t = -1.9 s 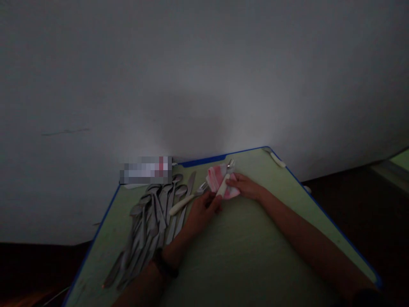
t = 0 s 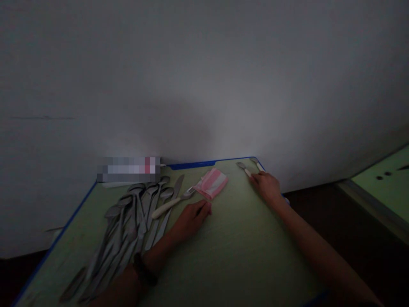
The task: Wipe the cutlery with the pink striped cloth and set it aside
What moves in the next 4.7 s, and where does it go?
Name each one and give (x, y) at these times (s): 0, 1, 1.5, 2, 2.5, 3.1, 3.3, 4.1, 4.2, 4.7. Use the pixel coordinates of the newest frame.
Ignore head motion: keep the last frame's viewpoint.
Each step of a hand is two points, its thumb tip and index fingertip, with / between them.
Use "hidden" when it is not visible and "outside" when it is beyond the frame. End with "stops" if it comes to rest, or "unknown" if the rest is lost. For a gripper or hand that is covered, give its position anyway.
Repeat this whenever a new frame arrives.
cream-handled fork: (174, 202) (174, 202) (174, 202) (174, 202) (174, 202) (174, 202) (177, 201) (194, 192) stops
pink striped cloth: (212, 183) (212, 183) (212, 183) (212, 183) (212, 183) (213, 180) (213, 181) (221, 173) (220, 174) (205, 181)
left hand: (210, 205)/(209, 217) (210, 206)/(207, 217) (210, 206)/(206, 218) (211, 207)/(206, 218) (211, 207)/(206, 218) (177, 195)/(173, 194) (171, 208)/(174, 201) (198, 191)/(201, 195) (198, 193)/(202, 194) (197, 192)/(200, 197)
right hand: (251, 179)/(253, 179) (257, 177)/(258, 174) (257, 177)/(259, 174) (258, 176)/(262, 178) (258, 176)/(264, 173) (202, 201)/(203, 184) (205, 193)/(208, 181) (229, 176)/(227, 171) (228, 176)/(226, 171) (215, 179)/(207, 176)

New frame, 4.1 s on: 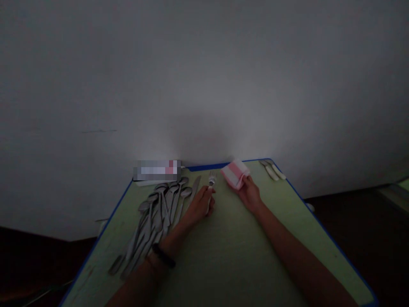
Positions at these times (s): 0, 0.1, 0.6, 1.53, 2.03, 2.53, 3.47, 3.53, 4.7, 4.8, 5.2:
pink striped cloth: (235, 174) (234, 175) (220, 182) (221, 181) (227, 178) (226, 178) (223, 177) (223, 177) (220, 179) (223, 177) (225, 175)
left hand: (213, 190)/(216, 195) (213, 193)/(217, 194) (212, 192)/(215, 196) (214, 193)/(215, 189) (212, 192)/(212, 193) (210, 190)/(213, 189) (216, 191)/(210, 191) (216, 192)/(211, 191) (220, 197)/(221, 203) stops
right hand: (242, 177)/(241, 172) (242, 177)/(239, 172) (229, 180)/(222, 177) (228, 180)/(222, 177) (232, 181)/(228, 175) (229, 178)/(222, 175) unknown

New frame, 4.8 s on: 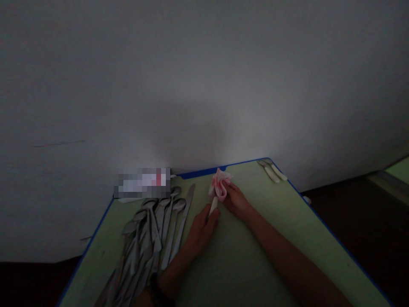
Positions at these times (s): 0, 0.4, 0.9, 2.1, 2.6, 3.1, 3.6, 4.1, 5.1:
cream-handled fork: (215, 202) (215, 201) (217, 205) (220, 195) (219, 192) (223, 204) (225, 199) stops
left hand: (218, 209)/(219, 217) (218, 208)/(221, 216) (220, 211)/(222, 220) (220, 210)/(219, 230) (223, 212)/(221, 231) (228, 221)/(221, 236) (227, 218)/(221, 236) (228, 220)/(221, 240) (227, 223)/(228, 238)
right hand: (222, 182)/(218, 182) (232, 174)/(220, 174) (220, 187)/(216, 186) (231, 177)/(225, 175) (232, 177)/(226, 175) (220, 185)/(218, 185) (227, 178)/(224, 177) (220, 185)/(217, 185) (223, 183)/(222, 180)

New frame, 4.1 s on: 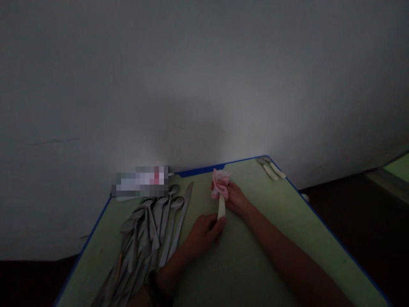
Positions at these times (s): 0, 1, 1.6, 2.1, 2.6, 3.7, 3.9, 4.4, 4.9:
left hand: (226, 218)/(220, 238) (226, 221)/(226, 236) (222, 213)/(224, 227) (221, 213)/(222, 234) (222, 213)/(222, 234) (221, 214)/(221, 236) (221, 215)/(221, 236) (222, 215)/(222, 239) (222, 214)/(221, 235)
right hand: (219, 183)/(216, 183) (221, 182)/(221, 178) (219, 182)/(218, 181) (230, 173)/(223, 173) (224, 177)/(218, 176) (222, 178)/(216, 179) (217, 186)/(214, 183) (221, 180)/(215, 181) (220, 181)/(216, 180)

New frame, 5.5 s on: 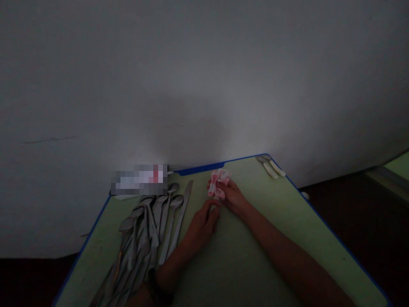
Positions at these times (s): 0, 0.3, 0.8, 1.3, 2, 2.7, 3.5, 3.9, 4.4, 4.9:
left hand: (217, 210)/(220, 207) (222, 214)/(224, 209) (223, 216)/(222, 210) (224, 222)/(226, 218) (222, 219)/(225, 217) (219, 215)/(222, 213) (223, 219)/(225, 219) stops
right hand: (216, 183)/(214, 179) (218, 178)/(213, 180) (223, 182)/(215, 176) (223, 179)/(214, 177) (221, 176)/(214, 175) (215, 182)/(210, 184) (213, 186)/(210, 185) stops

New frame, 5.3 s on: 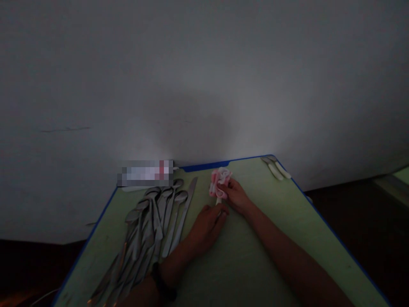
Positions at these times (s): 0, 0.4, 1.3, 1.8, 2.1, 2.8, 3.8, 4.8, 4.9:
cream-handled fork: (219, 201) (217, 201) (214, 199) (220, 196) (216, 196) (216, 200) (212, 195) (218, 202) (219, 202)
pink striped cloth: (220, 182) (218, 184) (216, 182) (227, 176) (220, 178) (220, 180) hidden (217, 183) (219, 182)
left hand: (225, 215)/(228, 217) (223, 214)/(228, 217) (219, 209)/(222, 214) (221, 212)/(226, 207) (218, 207)/(223, 200) (216, 219)/(219, 225) (217, 212)/(222, 212) (224, 220)/(229, 224) (225, 221)/(230, 224)
right hand: (218, 185)/(216, 182) (217, 183)/(215, 184) (217, 185)/(214, 182) (230, 174)/(223, 174) (222, 179)/(217, 178) (220, 180)/(214, 182) unknown

